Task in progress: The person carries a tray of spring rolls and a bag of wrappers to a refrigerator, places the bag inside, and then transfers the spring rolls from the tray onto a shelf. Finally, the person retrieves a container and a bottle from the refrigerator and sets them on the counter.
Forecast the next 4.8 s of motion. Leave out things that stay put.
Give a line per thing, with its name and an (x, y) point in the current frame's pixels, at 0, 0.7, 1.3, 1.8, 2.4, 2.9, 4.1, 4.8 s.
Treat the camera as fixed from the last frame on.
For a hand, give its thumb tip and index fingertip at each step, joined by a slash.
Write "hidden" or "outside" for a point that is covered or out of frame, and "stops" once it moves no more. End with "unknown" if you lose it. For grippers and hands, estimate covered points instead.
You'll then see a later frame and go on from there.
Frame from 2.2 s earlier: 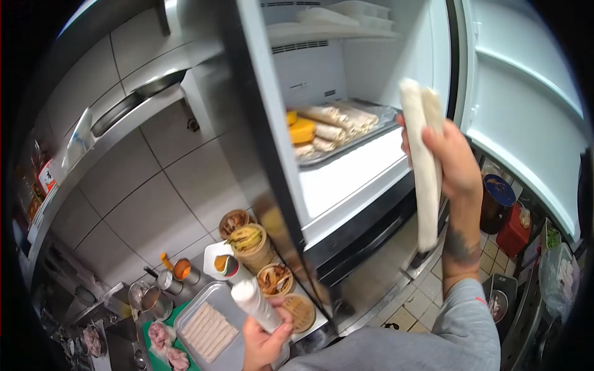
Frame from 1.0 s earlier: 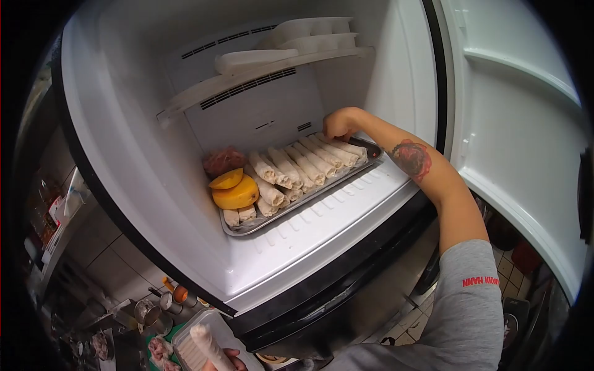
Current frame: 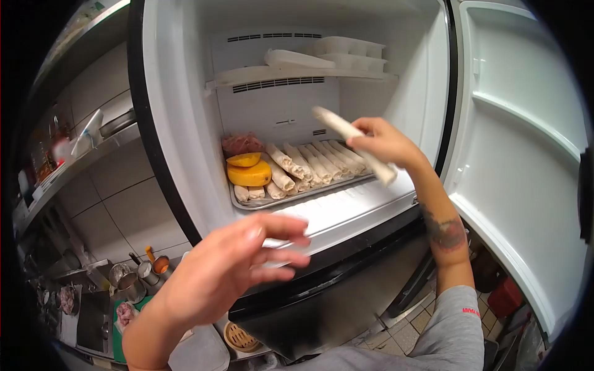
single spring roll: (355, 143) (357, 153) (364, 152) hidden hidden hidden hidden hidden
bunch of three spring rolls: (170, 330) (170, 330) (170, 330) (170, 330) (172, 334) (176, 338) (180, 333) (361, 169)
left hand: (259, 222)/(297, 227) (201, 346)/(223, 335) (179, 353)/(194, 342) (201, 350)/(198, 345) (173, 347)/(164, 331) (182, 353)/(168, 341) (180, 355)/(154, 328) (359, 159)/(350, 154)
right hand: (350, 144)/(351, 134) (360, 151)/(356, 150) (346, 140)/(343, 139) (343, 133)/(341, 125) (291, 357)/(284, 332) outside (173, 347)/(182, 317) (355, 143)/(343, 150)

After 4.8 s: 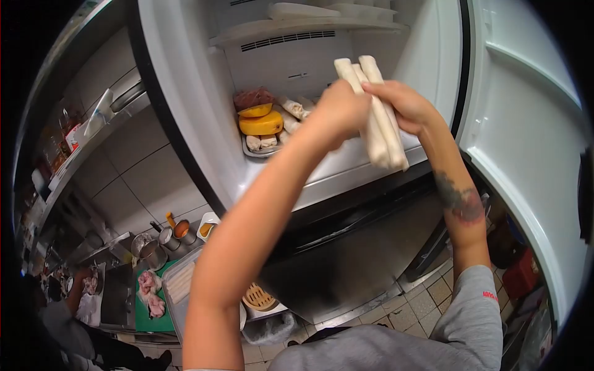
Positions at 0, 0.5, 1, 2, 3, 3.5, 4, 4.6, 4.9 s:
bunch of three spring rolls: (373, 113) (335, 98) (336, 110) (324, 110) hidden hidden hidden hidden hidden
single spring roll: hidden hidden hidden hidden (293, 82) (300, 106) (307, 112) (301, 106) (301, 106)
left hand: (368, 99)/(360, 96) (330, 88)/(322, 89) (328, 102)/(318, 99) (312, 81)/(295, 60) (281, 248)/(270, 205) (306, 141)/(298, 128) (293, 137)/(290, 134) (292, 133)/(293, 126) (286, 134)/(291, 131)
right hand: (364, 84)/(353, 93) (323, 80)/(321, 84) (328, 95)/(331, 95) (321, 93)/(334, 99) (300, 79)/(303, 80) (310, 116)/(309, 114) (321, 118)/(304, 113) (310, 125)/(302, 114) (312, 126)/(305, 109)

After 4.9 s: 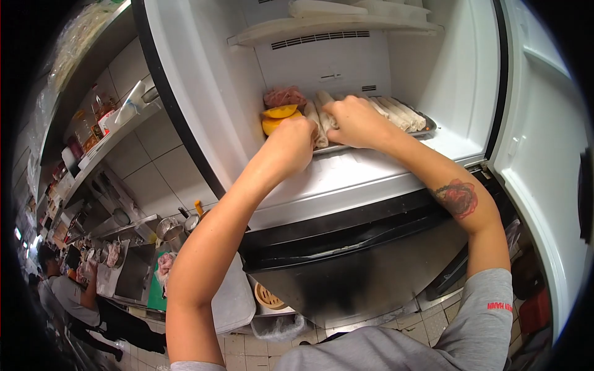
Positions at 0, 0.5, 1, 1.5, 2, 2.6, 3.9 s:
single spring roll: (327, 109) (324, 113) (330, 106) (328, 78) (347, 90) (341, 109) hidden
single spring roll: (314, 122) (312, 123) (314, 119) (318, 95) (327, 99) (309, 103) hidden
left hand: (307, 139)/(313, 135) (304, 144)/(309, 135) (319, 133)/(313, 126) (310, 70)/(324, 76) (315, 71)/(334, 85) (316, 87)/(316, 95) (324, 111)/(318, 107)
right hand: (337, 131)/(331, 112) (330, 124)/(318, 97) (328, 94)/(335, 97) (347, 90)/(350, 94) (343, 78)/(338, 103) (339, 105)/(335, 105) (344, 124)/(333, 113)

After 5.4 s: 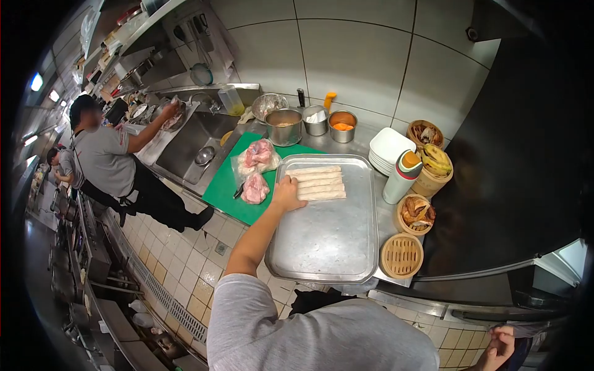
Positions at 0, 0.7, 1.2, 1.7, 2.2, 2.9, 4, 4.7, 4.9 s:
bunch of three spring rolls: (316, 189) (329, 217) (356, 243) hidden hidden hidden hidden hidden hidden
left hand: (305, 203)/(295, 184) (332, 234)/(311, 223) (350, 269)/(340, 244) (429, 291)/(441, 274) (441, 302)/(444, 285) (438, 316)/(437, 299) (437, 311)/(436, 295) (414, 306)/(414, 291) (383, 274)/(376, 261)
right hand: (491, 351)/(501, 335) (356, 250)/(347, 247) (354, 249)/(353, 235) unknown

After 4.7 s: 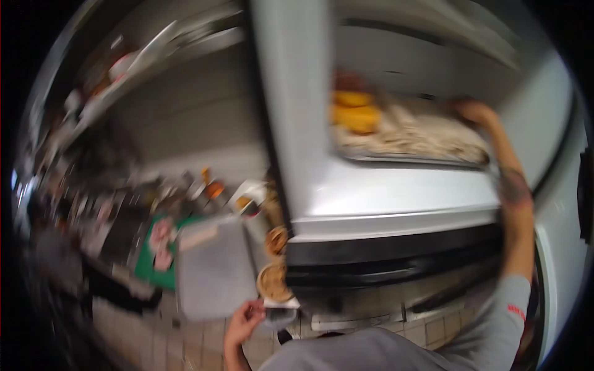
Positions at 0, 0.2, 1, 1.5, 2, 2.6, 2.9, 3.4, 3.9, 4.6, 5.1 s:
pair of spring rolls: (199, 237) (199, 237) (203, 237) (182, 252) (246, 318) (501, 194) (447, 96) (446, 116) (452, 118) (434, 114) (436, 113)
left hand: (264, 315)/(261, 303) (233, 294)/(228, 285) (204, 244)/(200, 233) (186, 254)/(189, 243) (264, 357)/(284, 307) outside/(415, 356) (281, 350)/(313, 334) (230, 312)/(257, 310) (245, 309)/(264, 306) (252, 309)/(266, 304) unknown
right hand: (448, 102)/(447, 108) (457, 99)/(454, 98) (339, 343)/(355, 319) (265, 354)/(261, 324) outside/(257, 325) (504, 172)/(486, 151) (432, 90)/(442, 91) (437, 109)/(449, 115) (455, 125)/(449, 112) (432, 113)/(430, 102) (433, 107)/(433, 101)

